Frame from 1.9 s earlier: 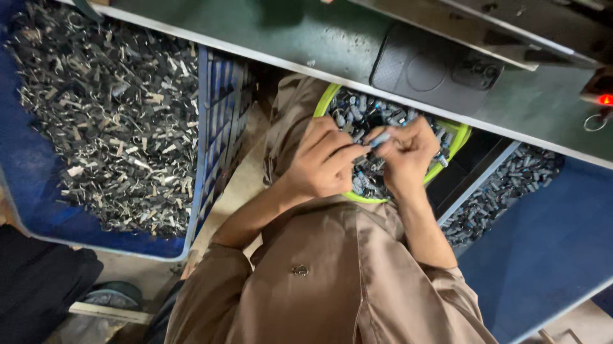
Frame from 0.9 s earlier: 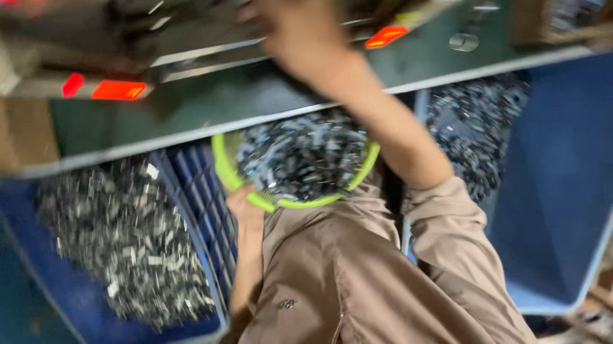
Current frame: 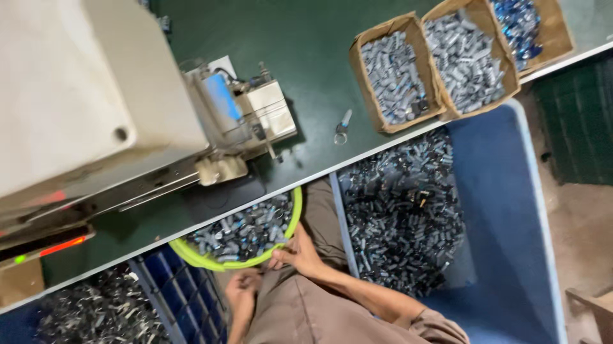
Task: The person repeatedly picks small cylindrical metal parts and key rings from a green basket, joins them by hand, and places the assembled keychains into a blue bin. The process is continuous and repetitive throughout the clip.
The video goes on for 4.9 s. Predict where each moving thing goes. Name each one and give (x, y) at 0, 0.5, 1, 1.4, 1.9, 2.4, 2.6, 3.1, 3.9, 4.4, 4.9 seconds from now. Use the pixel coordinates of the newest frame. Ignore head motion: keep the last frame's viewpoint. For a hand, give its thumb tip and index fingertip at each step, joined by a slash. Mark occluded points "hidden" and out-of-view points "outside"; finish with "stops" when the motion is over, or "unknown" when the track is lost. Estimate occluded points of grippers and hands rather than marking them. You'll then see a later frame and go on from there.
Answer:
lime green basket of small parts: (238, 218) (234, 221) (237, 215) (253, 222) (255, 224) (257, 228) (265, 221) (246, 237) stops
grey cylinder with blue band: hidden hidden hidden hidden hidden hidden hidden (260, 254) (286, 228) hidden hidden
left hand: (250, 255)/(252, 249) (290, 245)/(293, 236) (292, 235)/(298, 214) (263, 288)/(273, 275) (229, 267)/(227, 260) (230, 278)/(225, 274) (256, 249)/(251, 245) (265, 273)/(271, 267) (237, 266)/(230, 263) (200, 277)/(227, 273) (219, 253)/(215, 245)
right hand: (266, 246)/(275, 209) (270, 250)/(270, 210) (264, 246)/(270, 205) (275, 259)/(281, 222) (287, 262)/(288, 232) (298, 271)/(301, 234) (301, 267)/(303, 246) (275, 252)/(269, 236) (280, 233)/(288, 215) (232, 138)/(212, 140) (234, 149)/(214, 150)

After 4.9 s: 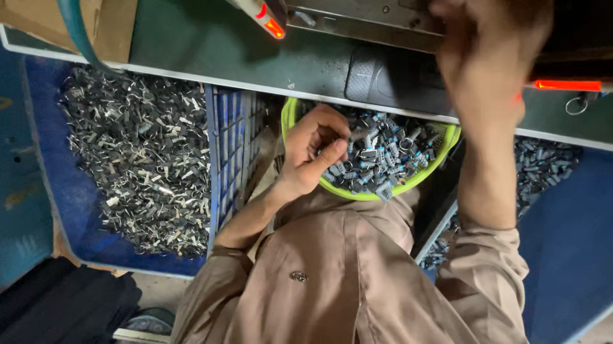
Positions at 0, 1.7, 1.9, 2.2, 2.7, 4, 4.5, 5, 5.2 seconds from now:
left hand: (342, 145)/(339, 133) (351, 157)/(349, 146) (374, 161)/(374, 140) (370, 168)/(377, 159) (364, 165)/(371, 156) (279, 91)/(272, 86) (298, 150)/(301, 146) (358, 167)/(355, 155) (346, 162)/(354, 156)

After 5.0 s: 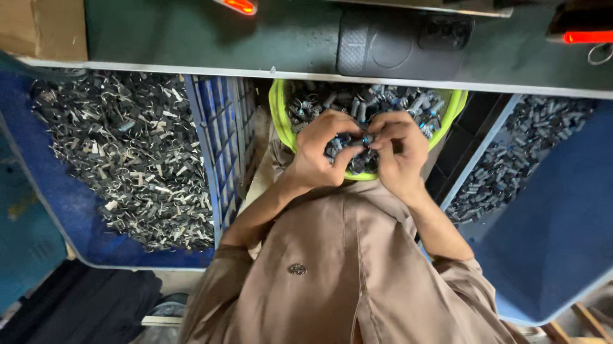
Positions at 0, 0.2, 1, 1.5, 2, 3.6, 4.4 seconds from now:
black-headed key with ring: hidden hidden (289, 68) (299, 37) (334, 124) hidden hidden
left hand: (359, 146)/(354, 134) (346, 143)/(353, 137) (318, 62)/(287, 82) (325, 52)/(300, 56) (360, 128)/(352, 119) (371, 130)/(356, 115) (353, 139)/(365, 133)
right hand: (380, 131)/(384, 133) (381, 139)/(388, 128) outside (429, 16)/(411, 12) (368, 121)/(362, 112) (434, 16)/(439, 27) (372, 137)/(390, 131)

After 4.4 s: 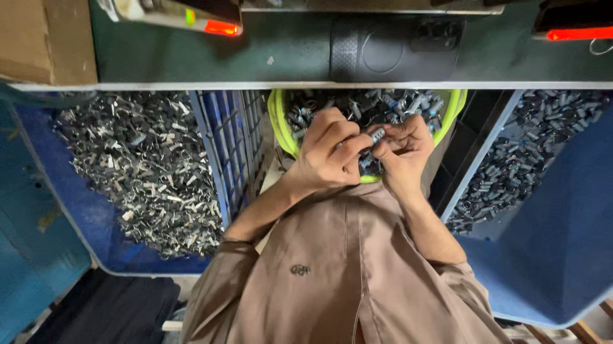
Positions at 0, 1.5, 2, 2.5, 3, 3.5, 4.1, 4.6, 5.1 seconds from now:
left hand: (353, 143)/(364, 137) (290, 127)/(288, 123) (292, 128)/(279, 125) (237, 141)/(232, 130) (349, 128)/(348, 119) (360, 124)/(367, 110) (352, 155)/(359, 146) (303, 136)/(316, 137) (295, 156)/(311, 155)
right hand: (374, 139)/(392, 133) (296, 130)/(291, 123) (328, 111)/(349, 109) outside (433, 59)/(423, 55) (397, 126)/(392, 111) (371, 126)/(388, 120) outside (448, 9)/outside

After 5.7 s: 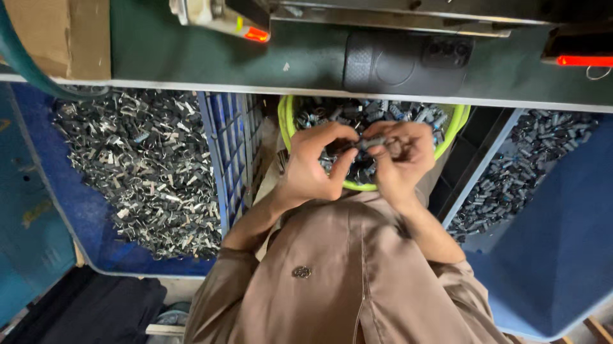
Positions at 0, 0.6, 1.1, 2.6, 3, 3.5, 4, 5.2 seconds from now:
grey cylinder with blue band: (372, 142) (430, 100) hidden hidden hidden hidden hidden hidden
grey cylinder with blue band: hidden hidden hidden hidden hidden (391, 144) (378, 156) hidden
left hand: (353, 151)/(351, 139) (312, 161)/(310, 148) (345, 152)/(348, 143) (320, 151)/(330, 153) (342, 159)/(340, 149) (373, 151)/(367, 146) (357, 169)/(358, 146) (351, 138)/(345, 137)
right hand: (373, 142)/(393, 136) (443, 85)/(462, 89) unknown

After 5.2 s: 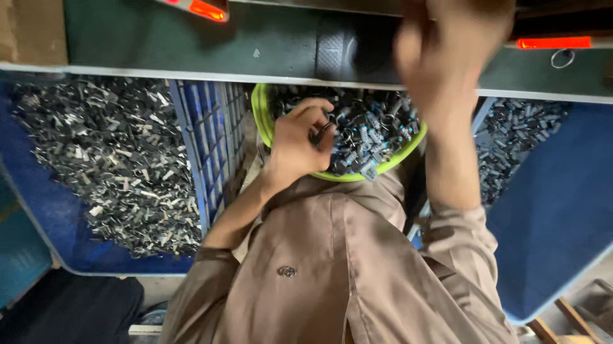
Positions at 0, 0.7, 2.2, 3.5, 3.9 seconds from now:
left hand: (330, 129)/(323, 129) (339, 145)/(343, 136) (338, 137)/(335, 129) (340, 109)/(350, 102) (335, 147)/(355, 142)
right hand: (392, 49)/(398, 44) (364, 139)/(379, 124) (358, 135)/(371, 130) (444, 11)/outside (353, 132)/(350, 122)

